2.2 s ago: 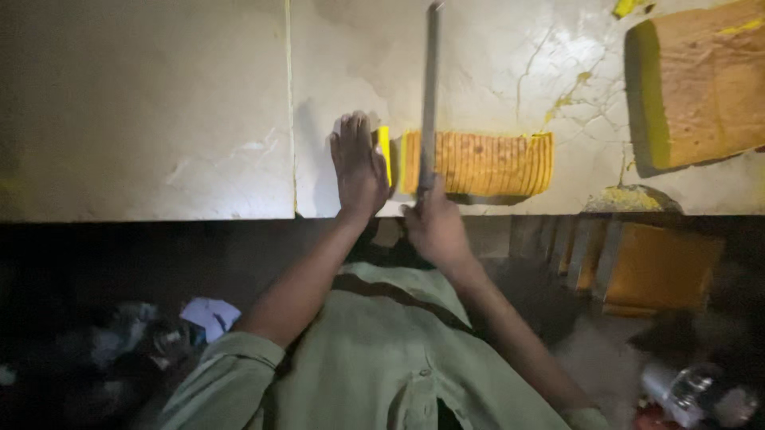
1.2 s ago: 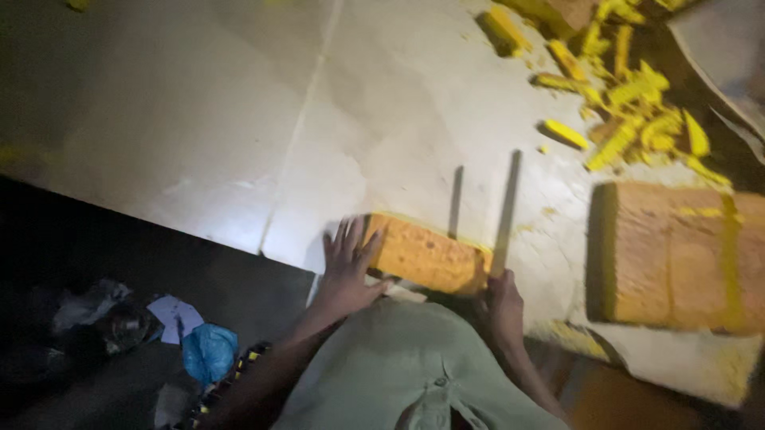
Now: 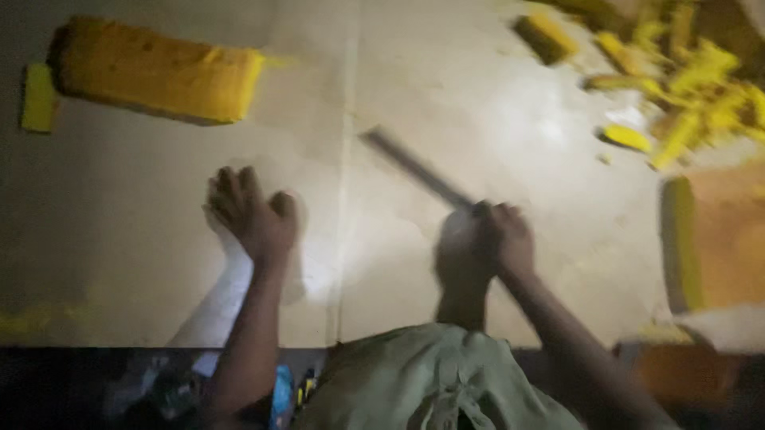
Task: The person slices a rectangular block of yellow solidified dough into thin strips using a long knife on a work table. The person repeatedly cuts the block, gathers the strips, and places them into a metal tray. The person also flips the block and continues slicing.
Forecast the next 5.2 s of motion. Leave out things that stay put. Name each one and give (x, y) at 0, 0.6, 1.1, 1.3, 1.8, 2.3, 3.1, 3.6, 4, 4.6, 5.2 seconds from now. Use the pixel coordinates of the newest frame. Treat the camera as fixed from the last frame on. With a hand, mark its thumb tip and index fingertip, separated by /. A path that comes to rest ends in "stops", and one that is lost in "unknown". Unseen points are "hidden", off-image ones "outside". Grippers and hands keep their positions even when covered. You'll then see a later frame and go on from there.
long knife: (428, 177) (602, 373) (698, 334) (705, 319) (691, 268) (578, 297) (559, 275) (545, 286) (546, 335) (562, 323) (553, 268)
rectangular orange-topped dough block: (715, 242) (715, 242) (715, 242) (715, 242) (636, 275) (531, 309) (501, 314) stops
long yellow dough scrap: (675, 140) (675, 140) (675, 140) (724, 104) (677, 114) hidden hidden hidden hidden hidden hidden
left hand: (278, 196)/(244, 170) (528, 342)/(538, 307) (638, 183)/(671, 139) (675, 125)/(721, 82) (598, 243)/(610, 202) (539, 331)/(553, 278) (561, 312)/(564, 272) (550, 315)/(557, 283) (550, 291)/(552, 265) (552, 304)/(554, 270) (548, 301)/(550, 265)
right hand: (483, 221)/(481, 207) (586, 386)/(590, 381) (655, 374)/(664, 371) (666, 361)/(664, 360) (658, 311)/(671, 305) (574, 359)/(571, 351) (560, 349)/(568, 331) (531, 362)/(547, 347) (536, 401)/(548, 386) (560, 398)/(571, 362) (541, 352)/(561, 321)

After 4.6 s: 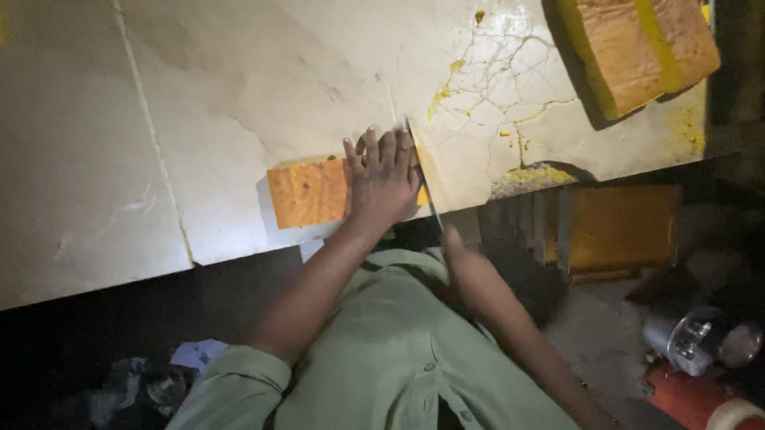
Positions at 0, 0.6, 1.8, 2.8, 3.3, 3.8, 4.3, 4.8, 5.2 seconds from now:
long knife: (427, 185) (404, 131) (404, 155) (395, 165) (390, 141) (399, 189) (412, 221) (368, 141) (382, 169)
left hand: (415, 170)/(403, 131) (409, 167)/(395, 126) (399, 170)/(383, 132) (390, 172)/(375, 134) (385, 171)/(368, 131) (384, 175)/(366, 136) (381, 177)/(363, 138) (373, 173)/(355, 134) (374, 177)/(356, 138)
right hand: (440, 260)/(446, 223) (417, 222)/(431, 186) (419, 238)/(429, 208) (413, 255)/(421, 220) (403, 227)/(415, 194) (421, 254)/(432, 240) (424, 305)/(432, 259) (382, 243)/(397, 201) (399, 254)/(409, 221)

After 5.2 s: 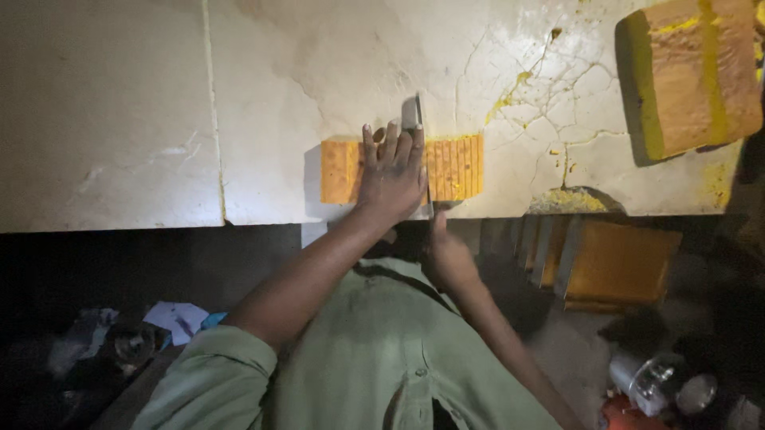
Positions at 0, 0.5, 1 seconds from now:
long knife: (426, 165) (435, 215) (422, 176)
right hand: (426, 251)/(442, 220) (444, 288)/(451, 286) (425, 270)/(442, 232)

